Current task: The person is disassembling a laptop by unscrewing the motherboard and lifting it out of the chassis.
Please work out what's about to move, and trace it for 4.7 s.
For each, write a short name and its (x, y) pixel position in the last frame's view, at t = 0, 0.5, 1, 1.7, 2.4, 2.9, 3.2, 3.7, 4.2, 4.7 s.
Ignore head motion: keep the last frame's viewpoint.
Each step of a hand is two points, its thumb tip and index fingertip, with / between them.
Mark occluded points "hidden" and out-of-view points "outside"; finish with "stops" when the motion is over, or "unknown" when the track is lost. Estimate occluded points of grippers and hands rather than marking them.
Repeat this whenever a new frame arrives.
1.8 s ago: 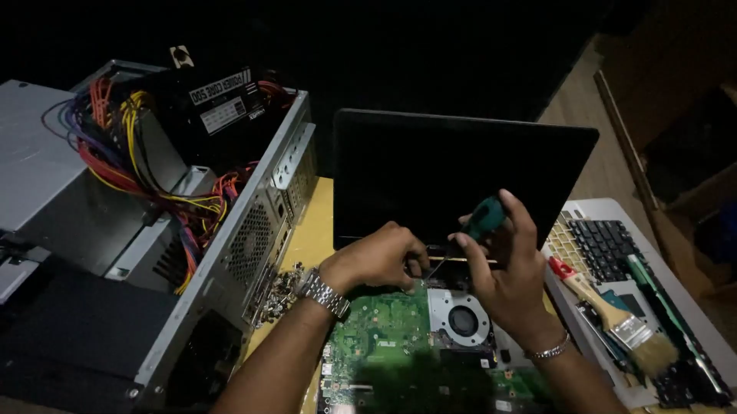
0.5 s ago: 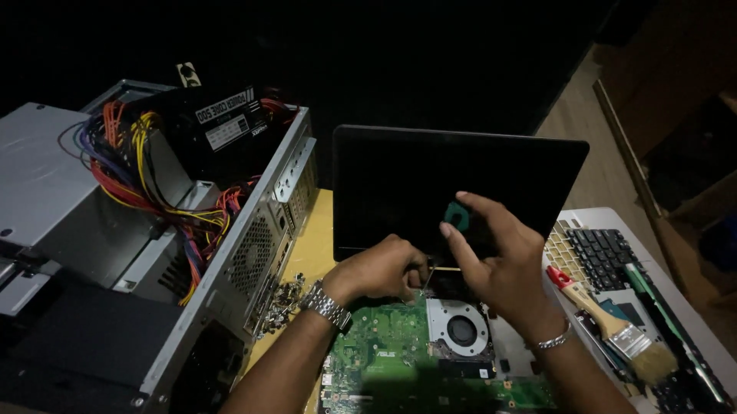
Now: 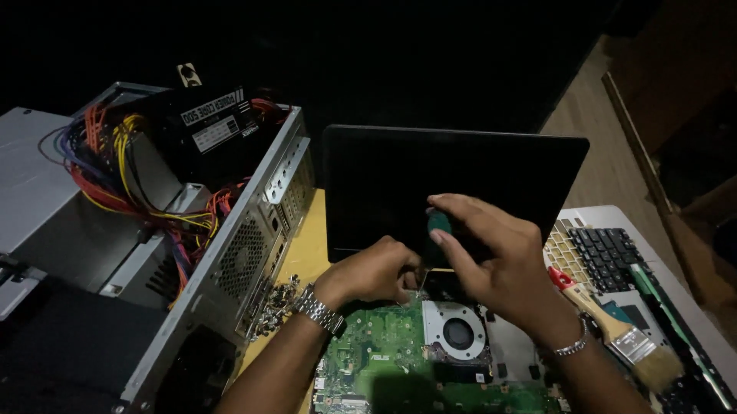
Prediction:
left hand: (407, 306)/(421, 287) (408, 305)/(420, 289) (439, 247)/(449, 221) (450, 257)/(457, 229) (451, 252)/(452, 234) (441, 254)/(425, 240) (443, 257)/(436, 244) (441, 259)/(434, 239) (442, 261)/(432, 238) (448, 260)/(445, 241)
right hand: (432, 230)/(432, 200) (436, 233)/(439, 199) (439, 228)/(441, 202) (440, 231)/(440, 205) (447, 230)/(435, 192) (431, 251)/(434, 205) (428, 248)/(440, 207) (436, 239)/(441, 205) (448, 232)/(438, 208) (465, 230)/(441, 203)

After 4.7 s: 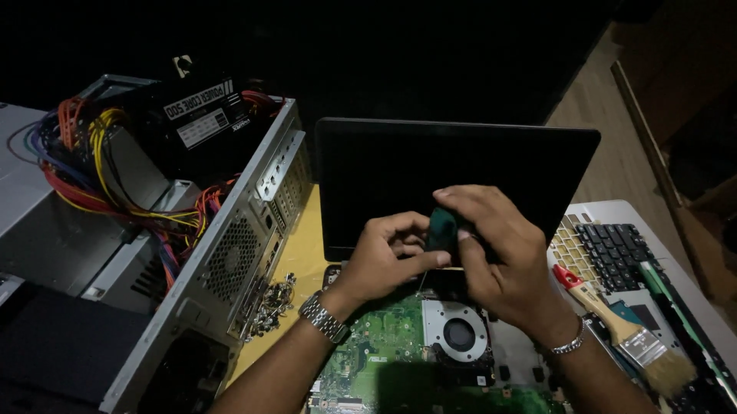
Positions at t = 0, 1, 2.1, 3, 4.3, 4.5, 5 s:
green-handled screwdriver: (439, 235) (437, 236) (438, 235) (421, 212) (418, 208) (418, 208) (424, 213)
left hand: (448, 259)/(445, 238) (443, 261)/(447, 243) (449, 268)/(444, 252) (436, 238)/(426, 218) (421, 229)/(414, 215) (421, 229)/(414, 215) (429, 237)/(420, 219)
right hand: (465, 228)/(440, 199) (449, 226)/(442, 198) (451, 229)/(443, 195) (465, 210)/(460, 196) (422, 298)/(428, 297) (426, 300)/(429, 296) (442, 275)/(442, 274)

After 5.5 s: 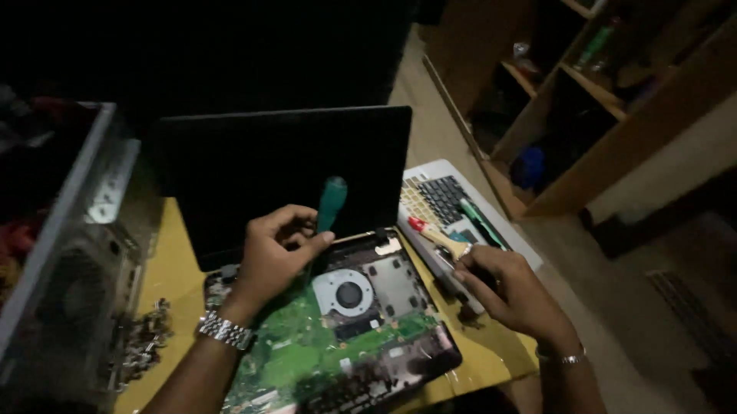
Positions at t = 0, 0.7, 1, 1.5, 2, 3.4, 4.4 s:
green-handled screwdriver: (327, 215) (332, 220) (332, 219) (327, 208) (339, 217) (172, 165) (145, 177)
left hand: (333, 237)/(320, 219) (336, 241)/(330, 227) (336, 239)/(328, 227) (327, 232)/(320, 217) (335, 235)/(329, 223) (211, 169)/(197, 170) (191, 168)/(181, 186)
right hand: (455, 276)/(459, 279) (474, 329)/(470, 327) (496, 316)/(489, 314) (383, 249)/(380, 244) (351, 277)/(351, 261) (408, 343)/(370, 304) (404, 341)/(376, 307)

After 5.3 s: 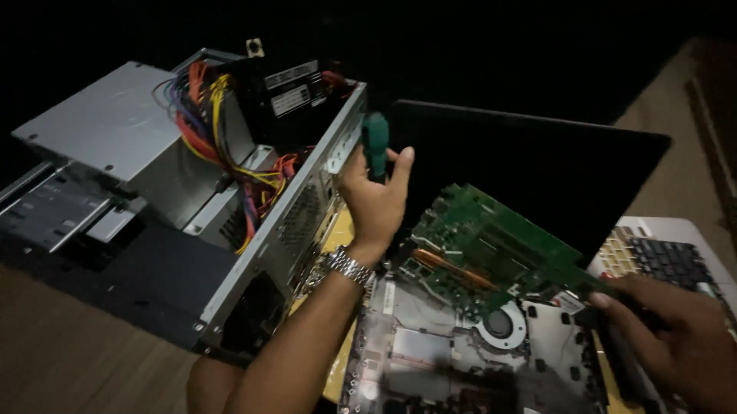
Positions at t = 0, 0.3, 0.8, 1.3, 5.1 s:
green-handled screwdriver: (377, 151) (377, 152) (380, 157) (448, 201) hidden
green laptop motherboard: (489, 255) (479, 276) (477, 277) (480, 283) hidden
left hand: (405, 150)/(397, 162) (407, 150)/(399, 163) (414, 155)/(401, 156) (467, 250)/(440, 228) unknown
right hand: (600, 301)/(600, 290) (576, 297)/(572, 279) (577, 302)/(579, 278) (576, 302)/(578, 290) (655, 349)/(685, 320)

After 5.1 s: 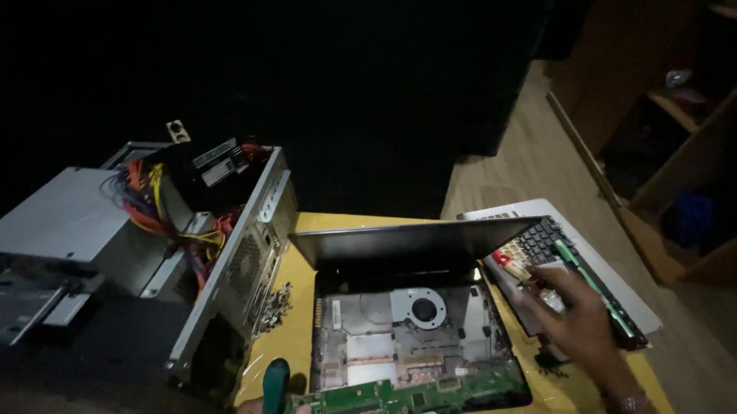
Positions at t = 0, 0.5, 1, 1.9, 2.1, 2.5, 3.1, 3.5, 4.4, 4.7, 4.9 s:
green-handled screwdriver: hidden hidden (262, 371) (280, 332) (292, 321) (313, 326) (341, 336) (332, 339) (322, 349) (352, 326) (380, 296)
green laptop motherboard: hidden hidden (349, 382) (358, 355) (366, 354) (367, 353) (376, 354) (369, 354) (372, 347) (375, 355) (375, 355)
black laptop chassis with screen: (403, 294) (397, 300) (392, 264) (382, 250) stops
right hand: (520, 299)/(531, 273) (488, 236)/(488, 225) (470, 189)/(475, 194) (464, 194)/(487, 161) (476, 238)/(480, 223) (424, 315)/(417, 299) (431, 321)/(416, 306) (477, 300)/(475, 284) (564, 284)/(568, 270) (435, 356)/(429, 312) (384, 340)/(376, 317)

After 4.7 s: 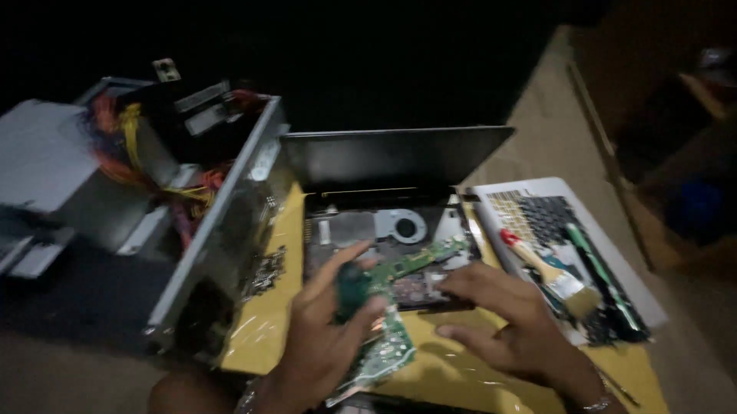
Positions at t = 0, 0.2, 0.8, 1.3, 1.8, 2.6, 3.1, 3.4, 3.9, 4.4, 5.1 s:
green-handled screwdriver: (350, 294) (384, 265) (444, 221) (464, 235) (447, 248) (442, 247) (437, 246) (415, 237) (432, 242) stops
green laptop motherboard: (382, 323) (382, 323) (363, 312) (385, 298) (387, 302) (388, 302) (388, 304) (387, 302) (389, 302) (393, 298) (393, 298)
left hand: (385, 300)/(374, 252) (410, 276)/(408, 229) (373, 279)/(360, 273) (396, 253)/(393, 250) (407, 286)/(418, 267) (405, 289)/(409, 280) (404, 289)/(410, 279) (408, 286)/(423, 247) (408, 288)/(414, 276) (419, 265)/(431, 258) (423, 266)/(427, 245)
right hand: (437, 333)/(436, 286) (383, 311)/(377, 286) (427, 253)/(435, 217) (442, 258)/(496, 201) (432, 270)/(464, 225) (428, 267)/(445, 239) (414, 270)/(450, 223) (395, 245)/(415, 212) (414, 254)/(434, 217) (444, 236)/(439, 205) (425, 242)/(441, 211)

